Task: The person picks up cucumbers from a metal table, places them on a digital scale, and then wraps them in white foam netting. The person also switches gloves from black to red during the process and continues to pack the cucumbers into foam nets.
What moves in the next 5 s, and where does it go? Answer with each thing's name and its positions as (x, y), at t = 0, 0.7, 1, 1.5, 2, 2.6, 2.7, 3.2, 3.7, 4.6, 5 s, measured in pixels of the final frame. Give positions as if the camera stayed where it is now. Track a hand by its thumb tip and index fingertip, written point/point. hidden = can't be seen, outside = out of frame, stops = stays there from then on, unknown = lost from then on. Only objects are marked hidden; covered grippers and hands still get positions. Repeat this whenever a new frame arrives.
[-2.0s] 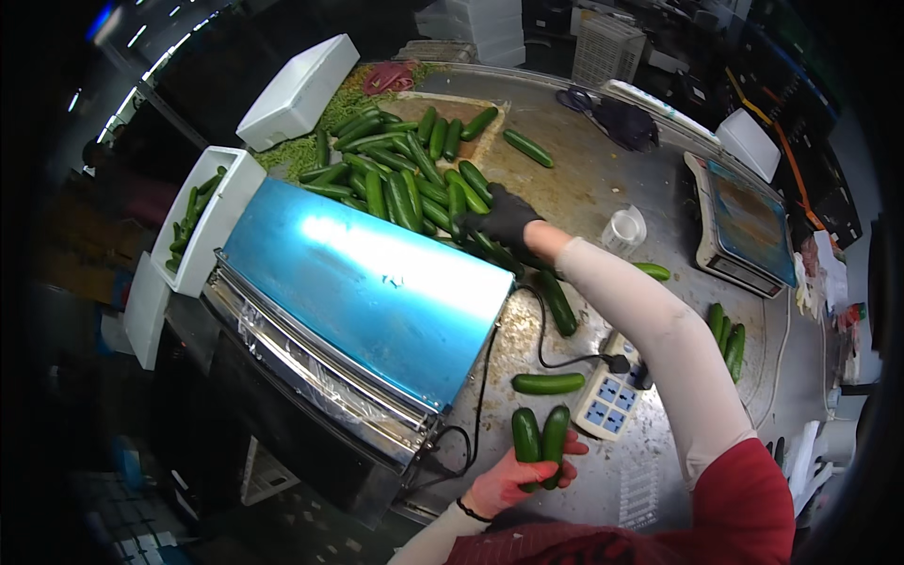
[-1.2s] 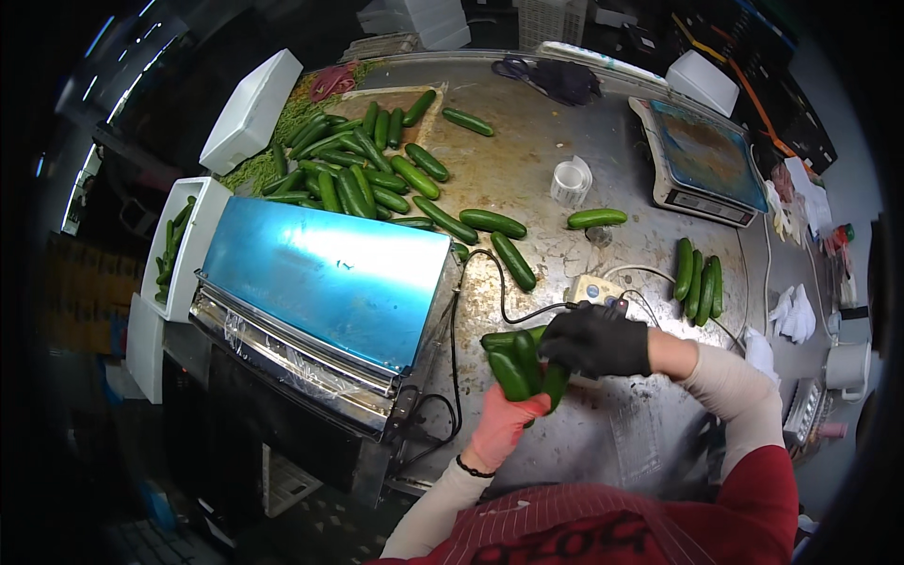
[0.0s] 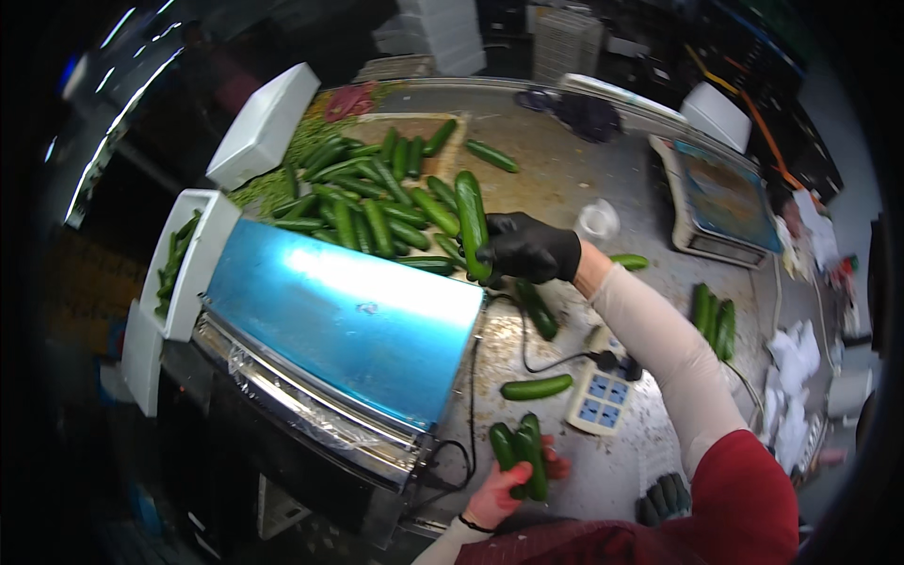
bunch of green cucumbers: (520, 455) (550, 444) (584, 470) (604, 442) (634, 353) (709, 187) (705, 179) (706, 198) (718, 203) stops
left hand: (524, 467)/(546, 441) (557, 458)/(579, 429) (580, 471)/(613, 455) (606, 441)/(626, 427) (639, 365)/(649, 344) (704, 158)/(701, 175) (701, 154)/(677, 155) (690, 160)/(666, 154) (706, 321)/(656, 207) (528, 461)/(519, 441) (538, 463)/(527, 437)
right hand: (475, 259)/(457, 240) (603, 411)/(629, 362) (643, 387)/(624, 393) (652, 373)/(647, 373) (643, 363)/(666, 323) (721, 181)/(711, 179) (705, 182)/(702, 182) (739, 193)/(732, 190) (709, 303)/(713, 281) (495, 227)/(490, 209) (371, 180)/(367, 167)

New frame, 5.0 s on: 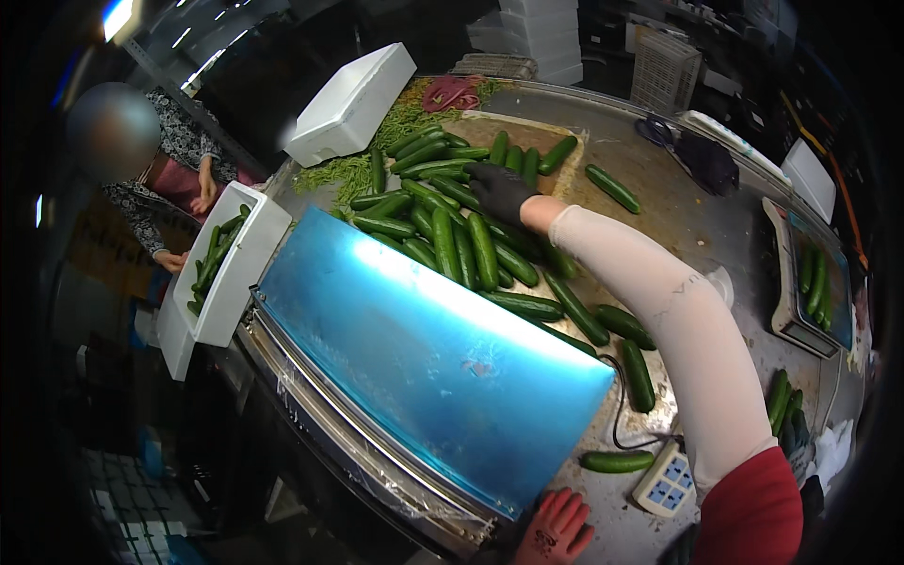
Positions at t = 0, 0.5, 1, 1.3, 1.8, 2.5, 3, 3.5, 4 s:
long dark green cucumber: (455, 191) (456, 195) (594, 185) (660, 432) outside (787, 496) (705, 471) (590, 452) (654, 425)
left hand: (591, 531)/(589, 506) (595, 530)/(600, 505) (581, 521)/(582, 499) (581, 529)/(565, 493) outside (683, 516)/(672, 518) (666, 530)/(663, 482) (587, 493)/(591, 481) (577, 493)/(577, 482)
right hand: (475, 189)/(470, 172) (476, 207)/(480, 199) (596, 224)/(601, 233) (635, 472)/(642, 452) (604, 505)/(609, 491) (798, 462)/(809, 436) (753, 409)/(732, 392) (569, 497)/(574, 463) (630, 451)/(624, 432)

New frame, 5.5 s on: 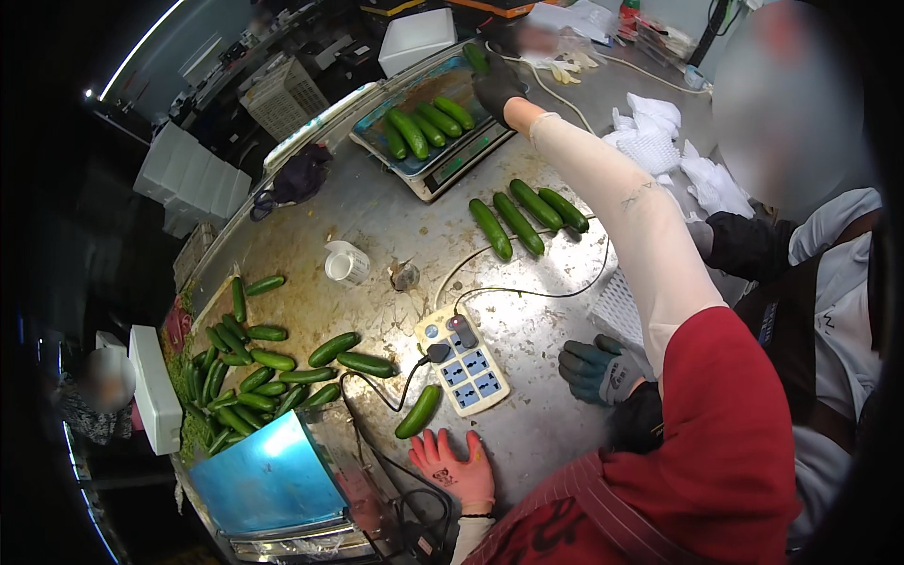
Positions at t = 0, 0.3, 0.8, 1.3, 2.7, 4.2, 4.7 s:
long dark green cucumber: (480, 65) (479, 52) (392, 80) (381, 99) (344, 239) (455, 94) (459, 99)
short dark green cucumber: (394, 138) (394, 138) (394, 138) (396, 140) (427, 300) (430, 441) (430, 435)
right hand: (473, 78)/(488, 50) (456, 69)/(461, 73) (392, 111)/(414, 96) (394, 120)/(407, 105) (374, 284)/(373, 260) (455, 103)/(466, 80) (466, 111)/(473, 108)

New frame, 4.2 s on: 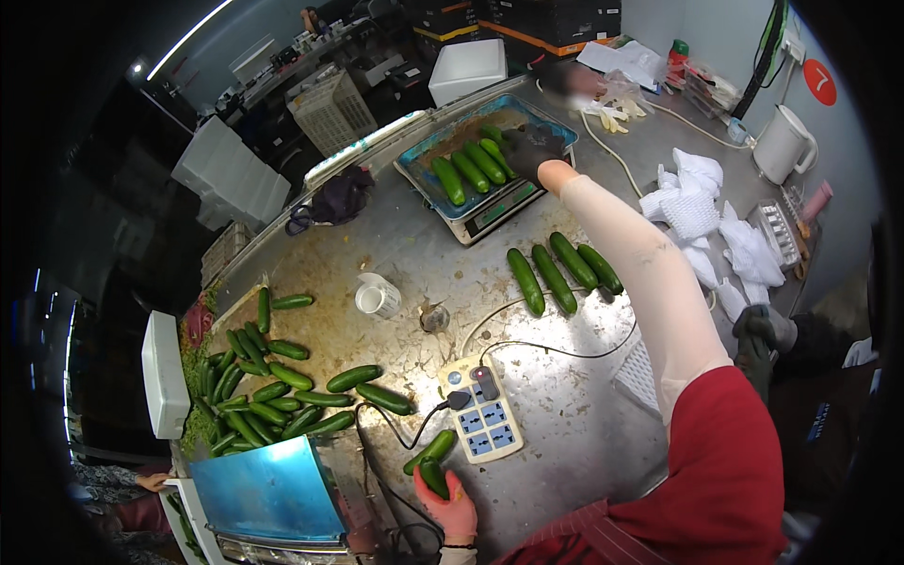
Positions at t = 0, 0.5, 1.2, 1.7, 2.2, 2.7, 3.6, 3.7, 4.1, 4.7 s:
short dark green cucumber: (435, 479) (436, 473) (424, 466) (424, 466) (423, 460) (426, 461) (428, 465) stops
slender light green cucumber: (497, 157) (502, 151) (451, 464) (457, 456) (446, 447) (453, 456) stops
light green cucumber: (291, 376) (291, 376) (291, 376) (291, 376) (291, 376) (291, 376) (378, 255) (439, 189) (499, 142) (500, 153)
left hand: (448, 476)/(417, 467) (450, 473)/(418, 463) (439, 467)/(411, 453) (439, 469)/(409, 456) (444, 466)/(418, 455) (464, 462)/(421, 457) (455, 470)/(411, 465) stops
right hand: (501, 146)/(513, 123) (511, 155)/(518, 152) (471, 480)/(462, 477) (469, 480)/(465, 463) (461, 473)/(461, 448) (338, 406)/(342, 390) (391, 260)/(398, 275) (442, 204)/(455, 209) (501, 157)/(515, 137) (464, 177)/(459, 162)

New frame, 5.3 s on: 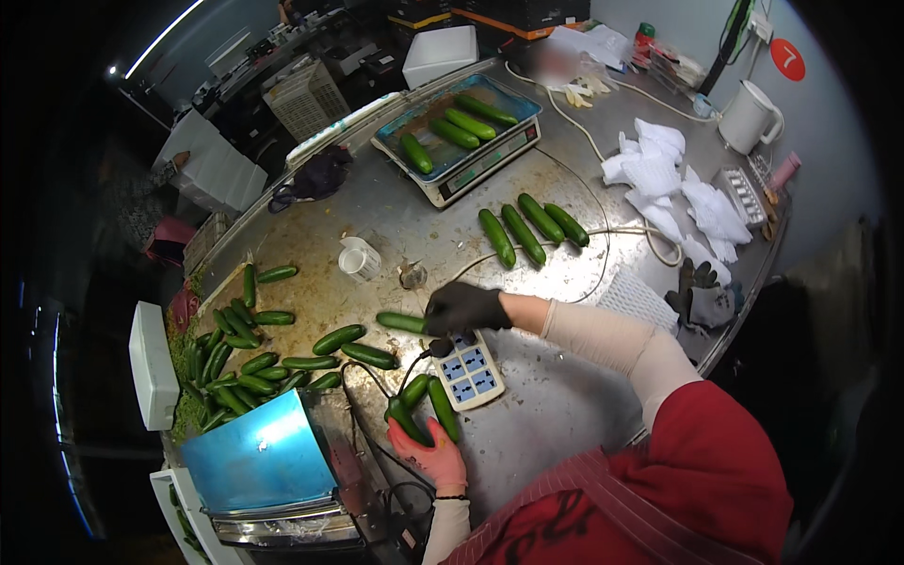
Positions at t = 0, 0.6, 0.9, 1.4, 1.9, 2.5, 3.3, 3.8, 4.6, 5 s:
short dark green cucumber: (407, 422) (405, 418) (404, 416) (396, 424) (389, 426) stops
green cucumber: (404, 323) (436, 408) (433, 411) (419, 418) (435, 432) (436, 432) (436, 432) (395, 372) (421, 150) (421, 150)
plump green cucumber: (417, 153) (417, 153) (417, 153) (417, 153) (417, 153) (431, 152) (406, 413) (404, 386) (401, 337) (420, 427)
left hand: (430, 423)/(391, 420) (415, 431)/(386, 419) (414, 432)/(385, 419) (420, 442)/(383, 428) (430, 433)/(409, 421) (429, 432)/(410, 419) (415, 440)/(383, 431) (415, 437)/(386, 430) (414, 437)/(387, 433) (404, 439)/(380, 428)
right hand: (428, 330)/(437, 333) (443, 416)/(448, 417) (442, 431)/(444, 408) (436, 443)/(428, 412) (428, 294)/(416, 279) (423, 138)/(433, 118) (430, 417)/(426, 403) (409, 393)/(412, 373) (403, 365)/(413, 342) (429, 439)/(431, 425)

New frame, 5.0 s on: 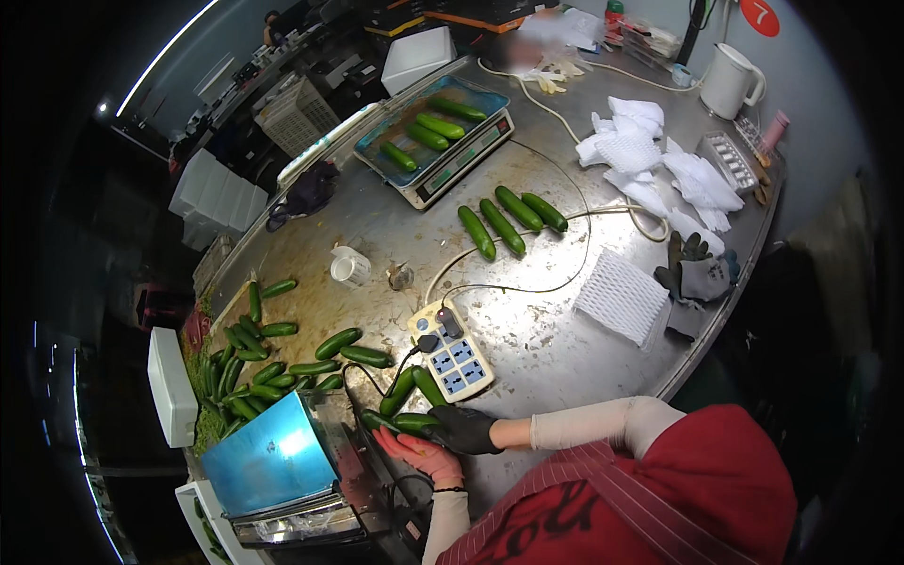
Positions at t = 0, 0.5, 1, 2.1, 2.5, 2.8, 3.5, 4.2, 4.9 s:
red work glove: hidden hidden hidden (632, 402) (699, 332) (731, 235) (763, 212) stops
white foam net: (621, 297) (621, 297) (621, 297) (621, 297) (621, 297) (621, 297) (611, 302) (609, 288) (618, 316)
left hand: (404, 435)/(383, 426) (409, 434)/(387, 423) (413, 407)/(395, 406) (654, 385)/(664, 354) (729, 320)/(732, 280) (708, 358)/(709, 316) (592, 319)/(576, 330) (521, 352)/(539, 352) (572, 340)/(569, 353)
right hand: (428, 433)/(431, 421) (432, 442)/(418, 417) (459, 455)/(441, 419) (613, 342)/(601, 337) (687, 263)/(678, 266) (741, 189)/(735, 191) (613, 272)/(621, 263) (640, 210)/(638, 217) (619, 269)/(618, 263)

